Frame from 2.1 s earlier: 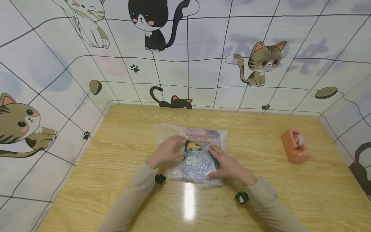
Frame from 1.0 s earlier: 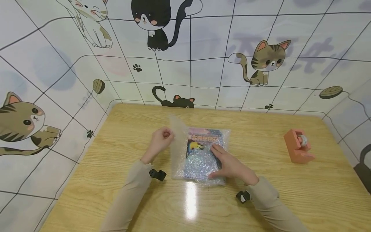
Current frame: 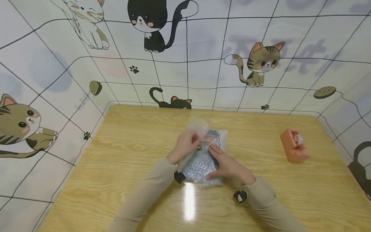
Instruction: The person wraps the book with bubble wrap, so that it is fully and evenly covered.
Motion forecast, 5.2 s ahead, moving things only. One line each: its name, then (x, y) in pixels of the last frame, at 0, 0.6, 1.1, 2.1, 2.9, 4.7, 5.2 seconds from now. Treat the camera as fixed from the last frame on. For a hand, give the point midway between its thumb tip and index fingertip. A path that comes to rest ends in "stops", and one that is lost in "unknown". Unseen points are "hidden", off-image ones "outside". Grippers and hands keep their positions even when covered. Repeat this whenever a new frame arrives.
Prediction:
left hand: (202, 141) (202, 145) (204, 147) stops

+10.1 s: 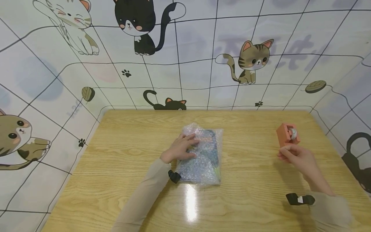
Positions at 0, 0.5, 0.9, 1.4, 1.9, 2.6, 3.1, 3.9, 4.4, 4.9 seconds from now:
strip of clear tape: (281, 148) (262, 141) (247, 134) (231, 134) (214, 135) (204, 139) (202, 141) (201, 144) (201, 144) hidden
right hand: (282, 151) (266, 143) (251, 139) (233, 137) (218, 139) (209, 144) (208, 147) (207, 150) (207, 152) (211, 151)

